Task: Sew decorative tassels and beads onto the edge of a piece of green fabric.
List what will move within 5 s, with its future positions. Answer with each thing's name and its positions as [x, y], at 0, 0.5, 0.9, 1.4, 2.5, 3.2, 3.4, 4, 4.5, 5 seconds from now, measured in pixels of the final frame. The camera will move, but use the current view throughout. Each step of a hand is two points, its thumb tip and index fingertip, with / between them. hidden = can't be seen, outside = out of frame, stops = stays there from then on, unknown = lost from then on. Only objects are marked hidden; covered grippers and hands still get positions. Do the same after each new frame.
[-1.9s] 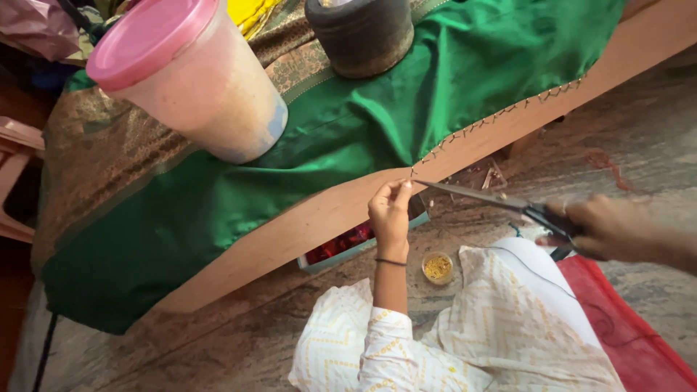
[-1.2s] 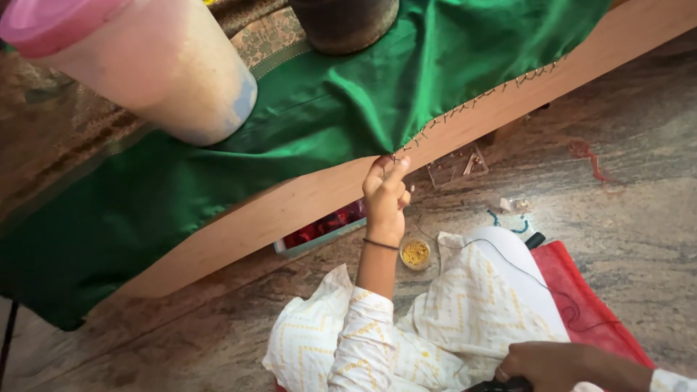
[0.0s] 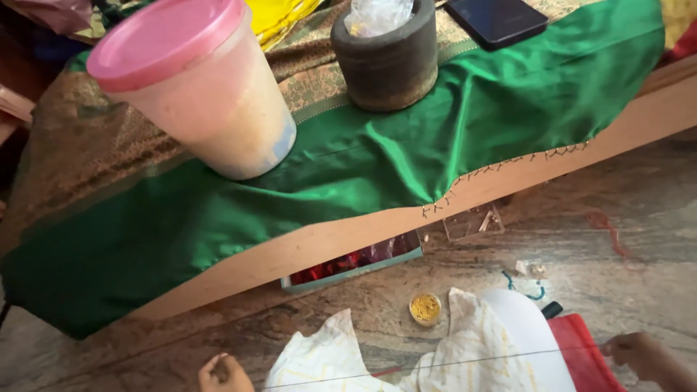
green satin fabric with gold brocade: [332, 163] [332, 163] [332, 163] [332, 163] [330, 154] [336, 149] stops
needle with dark thread: [446, 364] [450, 361] [455, 345] [492, 305] [471, 291] [476, 290] [478, 279] [470, 286] [459, 265] [408, 266]
left hand: [228, 351]/[224, 357] [292, 328]/[265, 318] [437, 312]/[441, 308] [397, 315]/[384, 309] [417, 216]/[418, 213] [428, 242]/[426, 244] [426, 284]/[422, 285] [428, 291]/[420, 289] [437, 268]/[433, 270] [429, 251]/[439, 251]
right hand: [608, 350]/[603, 349] [552, 339]/[547, 337] [462, 336]/[458, 336] [501, 308]/[500, 304] [501, 292]/[499, 294] [488, 303]/[489, 306] [490, 310]/[492, 313] [498, 311]/[496, 319] [484, 273]/[482, 267] [459, 261]/[458, 255]

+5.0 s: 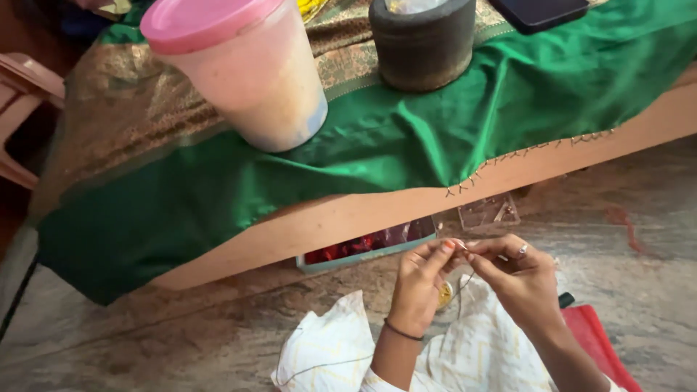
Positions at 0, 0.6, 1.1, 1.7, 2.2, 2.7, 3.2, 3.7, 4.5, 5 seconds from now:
needle with dark thread: [466, 253] [462, 258] [459, 258] [459, 252] [459, 242] [434, 212] [435, 198] [432, 199] [433, 224] [439, 229]
left hand: [447, 245]/[457, 246] [447, 253]/[459, 251] [443, 253]/[454, 253] [453, 253]/[453, 250] [452, 241]/[450, 238] [423, 189]/[416, 200] [427, 188]/[426, 198] [427, 188]/[427, 197] [427, 230]/[434, 229] [443, 250]/[452, 250]
right hand: [475, 257]/[475, 251] [474, 271]/[473, 266] [470, 270]/[469, 262] [467, 258]/[465, 247] [478, 232]/[477, 227] [452, 206]/[447, 199] [444, 198]/[440, 192] [442, 196]/[441, 190] [439, 310]/[437, 313] [625, 339]/[632, 340]

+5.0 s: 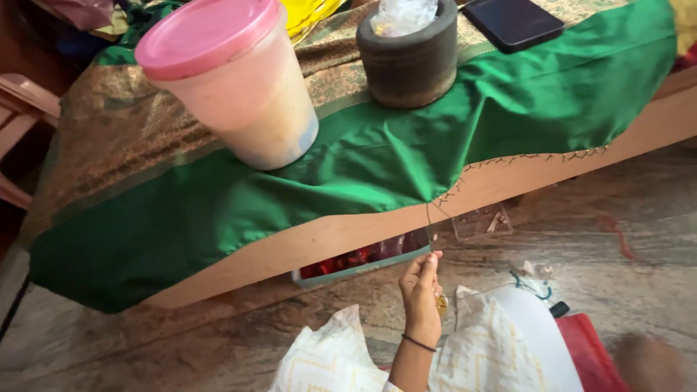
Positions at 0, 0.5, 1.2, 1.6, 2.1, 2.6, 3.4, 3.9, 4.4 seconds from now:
needle with dark thread: [431, 234] [437, 224] [526, 248] [442, 206] [441, 231] [437, 236] [434, 237] [440, 240] [438, 233]
left hand: [431, 257]/[440, 256] [438, 254]/[447, 252] [431, 204]/[433, 202] [427, 209]/[429, 210] [434, 256]/[428, 254] [434, 263]/[428, 260] [431, 265]/[427, 263] [434, 255]/[436, 250] [434, 248]/[436, 244]
right hand: [620, 347]/[628, 348] [501, 235]/[500, 234] [669, 309]/[660, 317] [636, 285]/[635, 288] [457, 244]/[450, 236] [452, 241]/[443, 234] [453, 241]/[439, 242] [450, 274]/[450, 266] [634, 334]/[640, 327]

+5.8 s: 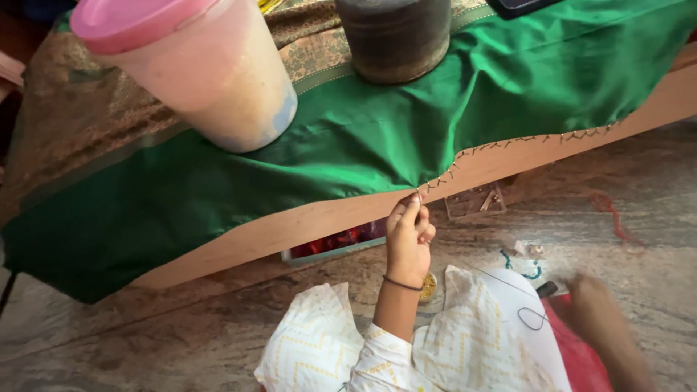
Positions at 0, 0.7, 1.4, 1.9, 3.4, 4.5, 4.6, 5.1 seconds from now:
green satin fabric with gold brocade: [332, 142] [333, 131] [333, 130] [334, 133] [332, 123] [336, 129] stops
needle with dark thread: [529, 305] [434, 193] [433, 178] [429, 180] [420, 193] [427, 182] [429, 180] [439, 182]
left hand: [414, 198]/[421, 198] [420, 188]/[421, 200] [425, 176]/[426, 175] [419, 175]/[418, 175] [408, 194]/[407, 186] [418, 170]/[426, 183] [419, 164]/[431, 180] [433, 183]/[433, 180]
right hand: [547, 300]/[552, 286] [443, 198]/[444, 190] [440, 165]/[436, 168] [439, 173]/[431, 170] [432, 191]/[433, 186] [443, 204]/[432, 190] [442, 208]/[428, 193] [446, 179]/[444, 180]

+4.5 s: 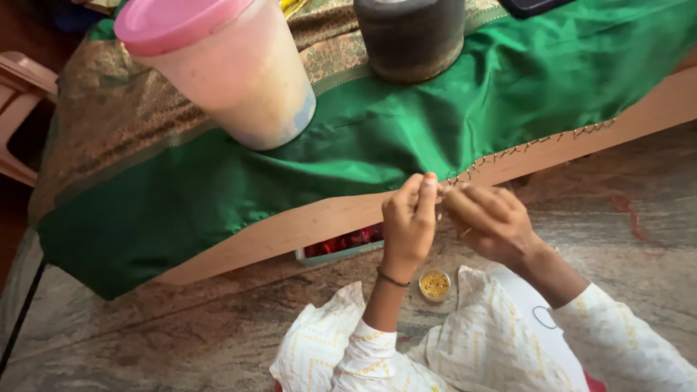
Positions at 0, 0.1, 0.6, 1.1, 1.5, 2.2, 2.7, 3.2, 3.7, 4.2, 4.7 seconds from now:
black-handled scissors: hidden hidden hidden hidden hidden outside outside outside [553, 312] [533, 239] [534, 268]
needle with dark thread: [441, 191] [443, 189] [453, 191] [446, 194] [437, 213] [433, 215] [465, 277] [547, 319] stops
left hand: [431, 178]/[439, 192] [433, 173]/[444, 189] [447, 191]/[446, 189] [437, 189]/[437, 192] [422, 219]/[421, 216] [433, 213]/[433, 222] [433, 216]/[427, 200] [428, 200]/[429, 195] [426, 207]/[429, 204] [419, 205]/[421, 206] [413, 203]/[413, 205]
right hand: [456, 212]/[445, 198] [456, 216]/[441, 201] [459, 188]/[456, 189] [450, 200]/[450, 188] [450, 213]/[449, 206] [452, 191]/[449, 194] [469, 270]/[473, 273] outside [549, 340]/[556, 327] [530, 280]/[544, 256] [538, 312]/[550, 288]

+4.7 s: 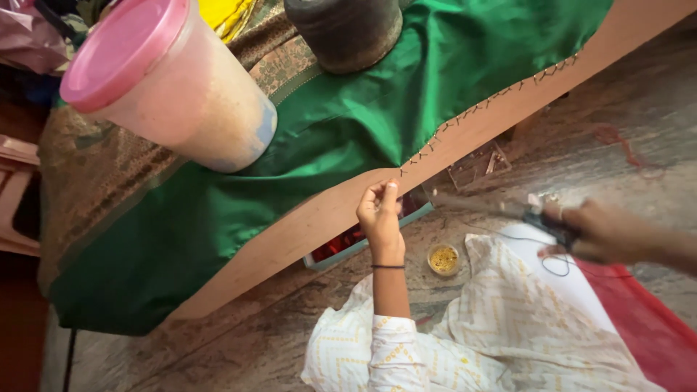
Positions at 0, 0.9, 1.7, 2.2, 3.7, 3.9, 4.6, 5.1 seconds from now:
black-handled scissors: [523, 215] hidden [550, 371] stops
green satin fabric with gold brocade: [318, 133] [319, 138] [333, 119] stops
needle with dark thread: [555, 261] [555, 261] [479, 260] [471, 285] [479, 263] [482, 259] [504, 259] [476, 205]
left hand: [393, 181]/[393, 183] [410, 172]/[409, 173] [337, 232]/[331, 231] [235, 333]/[231, 332] [444, 238]/[443, 234] [446, 238]/[443, 237] [450, 214]/[456, 212] [454, 202]/[465, 198]
right hand: [541, 258]/[550, 230] [562, 384]/[556, 383] [533, 259]/[528, 260] [362, 317]/[361, 315] [532, 239]/[521, 239] [535, 229]/[523, 223] [506, 228]/[503, 225] [482, 208]/[482, 198]

